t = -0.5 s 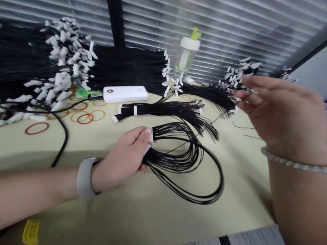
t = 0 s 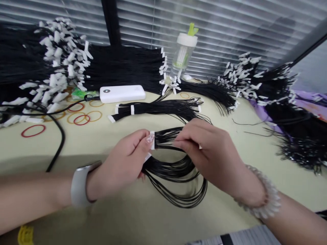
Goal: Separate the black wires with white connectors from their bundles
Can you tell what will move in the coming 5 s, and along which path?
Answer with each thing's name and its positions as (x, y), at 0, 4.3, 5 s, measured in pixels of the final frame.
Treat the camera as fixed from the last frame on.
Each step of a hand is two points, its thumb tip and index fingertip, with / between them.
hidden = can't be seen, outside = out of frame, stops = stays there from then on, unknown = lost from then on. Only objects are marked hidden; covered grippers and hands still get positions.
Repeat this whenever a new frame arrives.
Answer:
right hand: (179, 141)/(179, 147) (162, 103)/(161, 98) (165, 90)/(166, 82)

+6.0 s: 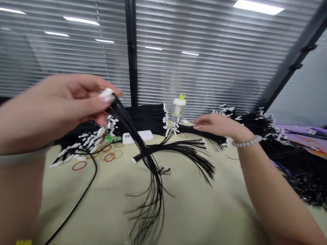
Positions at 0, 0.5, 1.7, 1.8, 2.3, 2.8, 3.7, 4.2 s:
black wire harness with white connectors and loose ends: (151, 163) (166, 175) (164, 173) (164, 172) (157, 180) (161, 185) (159, 187) (162, 188)
left hand: (108, 96)/(114, 91) (160, 124)/(153, 137) (156, 124)/(148, 139) (154, 122)/(148, 139) (159, 129)/(148, 139) (164, 134)/(149, 147) (163, 132)/(149, 149) (164, 134)/(150, 151)
right hand: (196, 129)/(195, 128) (171, 134)/(164, 140) (173, 152)/(172, 149) (182, 148)/(172, 145) (158, 160)/(173, 145) (156, 151)/(151, 150) (159, 156)/(152, 151) (160, 156)/(154, 154)

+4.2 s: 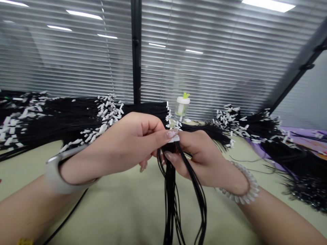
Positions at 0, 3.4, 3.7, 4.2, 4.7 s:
black wire harness with white connectors and loose ends: (171, 192) (152, 135) (154, 164) (142, 128) (202, 25)
left hand: (173, 133)/(158, 151) (132, 95)/(124, 112) (131, 85)/(126, 106) (99, 48)/(113, 84) (179, 133)/(186, 132)
right hand: (168, 156)/(161, 154) (171, 132)/(167, 135) (172, 131)/(167, 134) (183, 113)/(174, 119) (219, 97)/(208, 103)

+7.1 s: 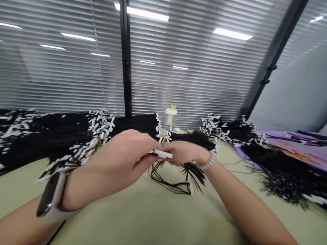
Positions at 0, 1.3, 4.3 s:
black wire harness with white connectors and loose ends: (163, 177) (148, 143) (176, 113)
left hand: (156, 158)/(161, 155) (121, 107)/(125, 112) (116, 136)/(120, 132)
right hand: (159, 161)/(162, 166) (166, 140)/(171, 146) (245, 105)/(247, 80)

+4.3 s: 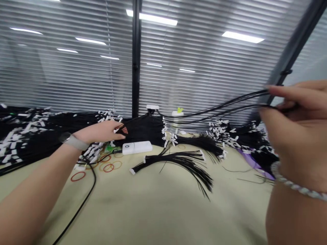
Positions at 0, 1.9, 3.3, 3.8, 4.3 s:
black wire harness with white connectors and loose ends: (186, 116) (175, 159) (168, 169) (168, 168) (171, 168)
left hand: (125, 136)/(129, 132) (137, 147)/(141, 146) unknown
right hand: (262, 112)/(265, 86) (213, 164)/(210, 160) (206, 164)/(202, 159) unknown

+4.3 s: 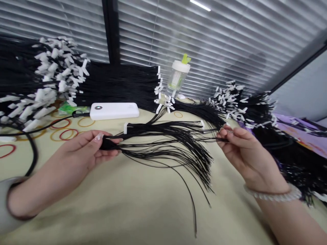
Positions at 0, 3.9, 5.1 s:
left hand: (107, 137)/(112, 138) (110, 160)/(119, 147) (114, 161)/(121, 148)
right hand: (226, 134)/(229, 133) (226, 136)/(226, 132) (213, 138)/(212, 135)

